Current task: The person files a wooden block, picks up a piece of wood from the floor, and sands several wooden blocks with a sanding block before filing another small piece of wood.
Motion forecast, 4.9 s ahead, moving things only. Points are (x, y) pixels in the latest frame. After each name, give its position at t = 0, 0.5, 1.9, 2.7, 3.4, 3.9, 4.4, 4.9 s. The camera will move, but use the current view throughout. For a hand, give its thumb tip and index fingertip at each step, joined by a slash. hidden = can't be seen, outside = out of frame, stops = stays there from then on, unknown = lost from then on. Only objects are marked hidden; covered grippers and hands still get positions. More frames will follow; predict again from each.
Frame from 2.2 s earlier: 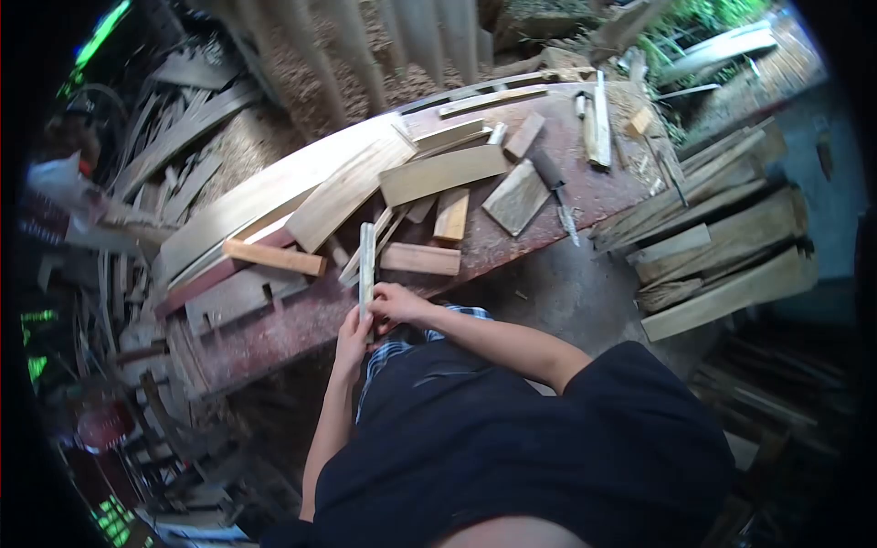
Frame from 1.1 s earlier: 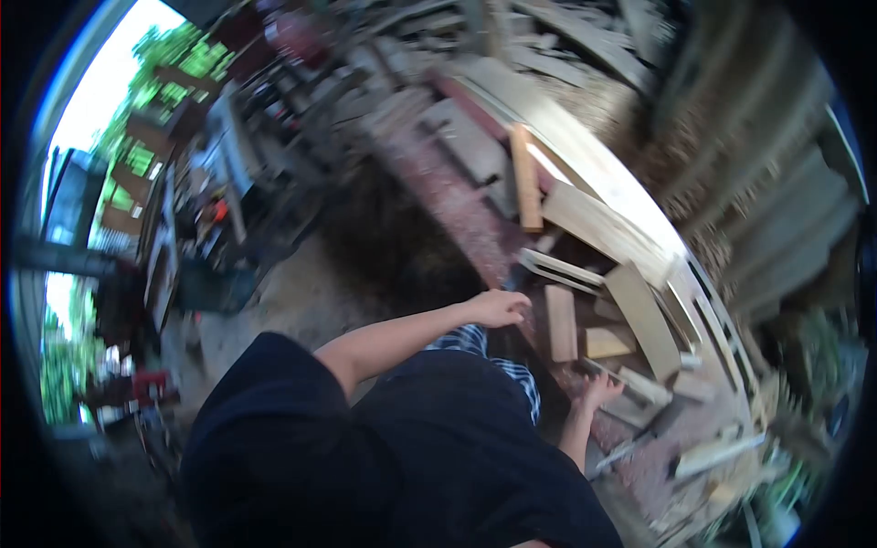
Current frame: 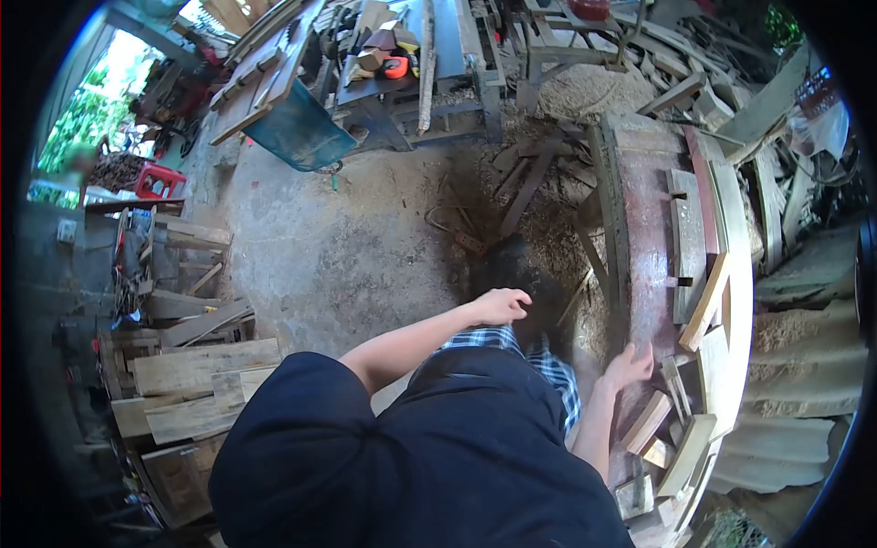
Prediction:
wedge-shaped wood piece: hidden (525, 141) (511, 153) (561, 142) (585, 127) (630, 231) (651, 364) (666, 403)
left hand: (522, 314)/(528, 303) (536, 252)/(537, 247) (508, 175)/(502, 177) (555, 178)/(554, 181) (555, 153)/(555, 154) (593, 173)/(596, 169) (589, 307)/(602, 295) (648, 382)/(644, 384)
right hand: (633, 346)/(650, 344) (611, 235)/(619, 223) (609, 199)/(612, 191) (607, 171)/(605, 159) (590, 176)/(594, 151) (592, 263)/(586, 281) (625, 361)/(608, 369) (650, 393)/(623, 398)

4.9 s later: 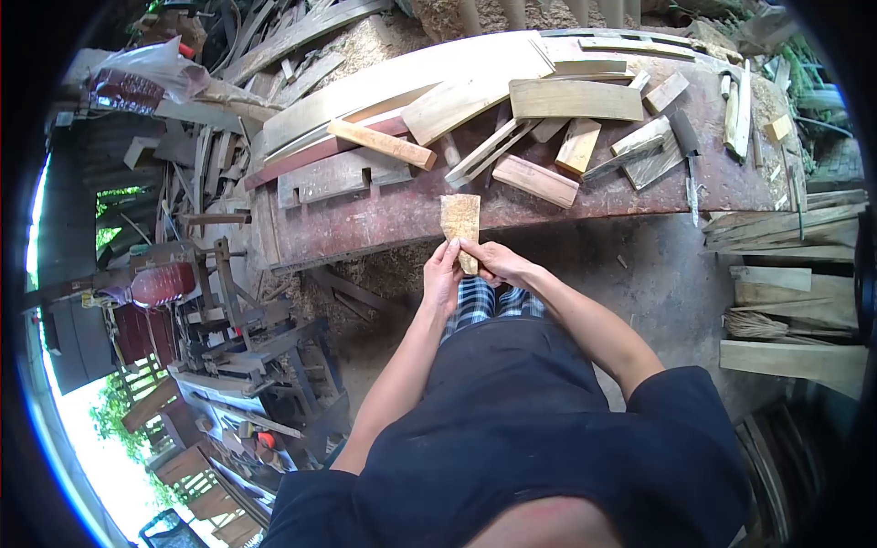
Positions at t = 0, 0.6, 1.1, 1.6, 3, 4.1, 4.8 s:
wedge-shaped wood piece: (460, 227) (439, 187) (502, 157) (533, 148) (478, 167) (445, 164) (431, 157)
saw blade with white wrapped handle: (692, 188) (692, 188) (691, 176) (685, 148) (479, 106) (442, 140) (424, 123)
left hand: (452, 242)/(461, 238) (415, 197)/(427, 205) (483, 162)/(515, 178) (508, 149)/(550, 161) (453, 180)/(452, 177) (454, 191)/(445, 170) (435, 191)/(432, 162)
right hand: (464, 237)/(474, 272) (574, 247)/(578, 230) (688, 191)/(704, 184) (700, 153)/(692, 155) (496, 122)/(496, 143) (500, 167)/(462, 133) (499, 153)/(464, 121)

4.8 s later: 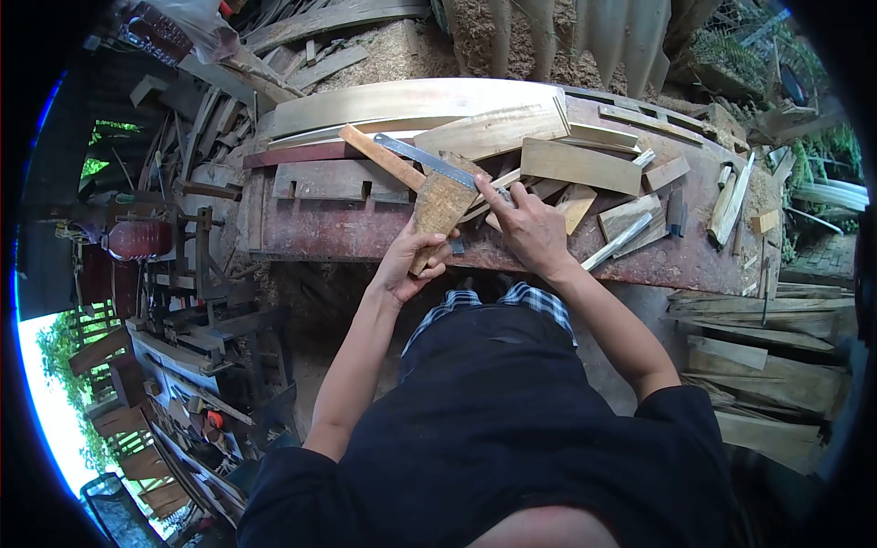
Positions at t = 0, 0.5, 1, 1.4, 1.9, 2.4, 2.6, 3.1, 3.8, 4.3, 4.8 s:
wedge-shaped wood piece: (443, 204) (441, 198) (438, 208) (475, 210) (408, 206) (406, 238) (405, 231) (407, 239) (431, 224) (397, 209) (383, 225)
saw blade with white wrapped handle: (443, 167) (425, 179) (407, 218) (481, 153) (457, 161) (403, 209) (366, 247) (380, 225) (461, 134) (367, 238) (452, 151)
left hand: (440, 238)/(442, 207) (435, 236)/(436, 207) (426, 244)/(437, 232) (431, 254)/(450, 210) (417, 200)/(424, 179) (371, 212)/(423, 218) (369, 214)/(414, 215) (376, 217)/(424, 228) (410, 226)/(427, 220) (373, 213)/(390, 207) (370, 237)/(384, 228)
right hand: (503, 213)/(481, 179) (486, 225)/(464, 198) (465, 254)/(442, 234) (505, 175)/(487, 187) (452, 212)/(453, 200) (448, 239)/(421, 217) (434, 271)/(404, 255) (451, 249)/(416, 238) (456, 176)/(455, 168) (444, 242)/(408, 221) (487, 189)/(479, 166)

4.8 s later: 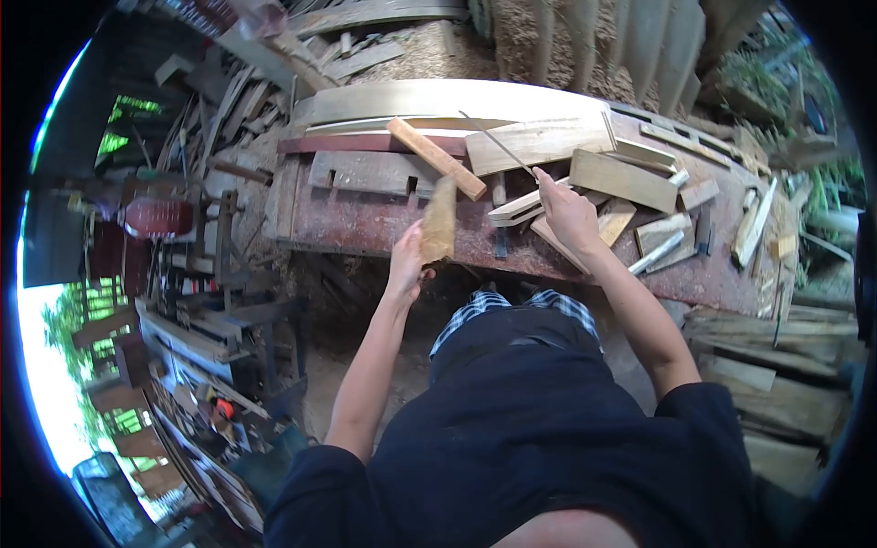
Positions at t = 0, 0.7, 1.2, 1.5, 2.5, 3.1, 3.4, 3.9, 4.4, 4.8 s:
wedge-shaped wood piece: (438, 222) (384, 170) stops
saw blade with white wrapped handle: (510, 155) (642, 298) (711, 272) (702, 265) stops
long orange-brown wooden bar: (436, 159) (436, 159) (436, 159) (436, 159) (436, 159) (433, 159) (450, 158) (635, 217) (657, 263) (644, 239)
left hand: (424, 233)/(438, 225) (389, 187)/(385, 185) (464, 231)/(450, 220) (506, 244)/(491, 230) (504, 278)/(487, 265) (475, 178)/(465, 190) (485, 194)/(477, 196) (552, 179)/(549, 173) (559, 184)/(548, 182) (566, 173)/(566, 160)
right hand: (546, 196)/(540, 172) (648, 298)/(653, 297) (699, 265)/(714, 271) (656, 253)/(669, 234) (677, 188)/(693, 181) (676, 220)/(683, 201) (590, 222)/(583, 214) (621, 241)/(630, 236) (641, 287)/(646, 281) (636, 260)/(639, 252)

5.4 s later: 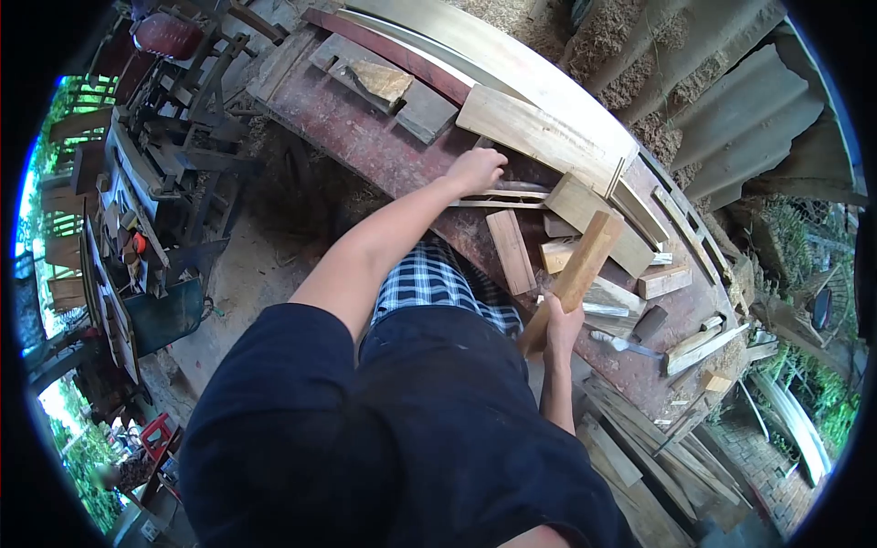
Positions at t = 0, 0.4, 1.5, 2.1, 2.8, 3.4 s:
long orange-brown wooden bar: (573, 281) (578, 307) (535, 217) (418, 121) (332, 5) (403, 35)
narrow chisel with dark wooden handle: (518, 186) (521, 189) (332, 51) (342, 31) (357, 43) (328, 42)
left hand: (501, 173)/(504, 163) (536, 190)/(525, 177) (318, 22)/(317, 38) (364, 13)/(356, 23) (388, 27)/(385, 42) (344, 19)/(342, 36)
right hand: (549, 294)/(558, 289) (556, 319)/(565, 315) (522, 245)/(557, 220) (417, 147)/(451, 129) (353, 48)/outside (401, 64)/(432, 39)

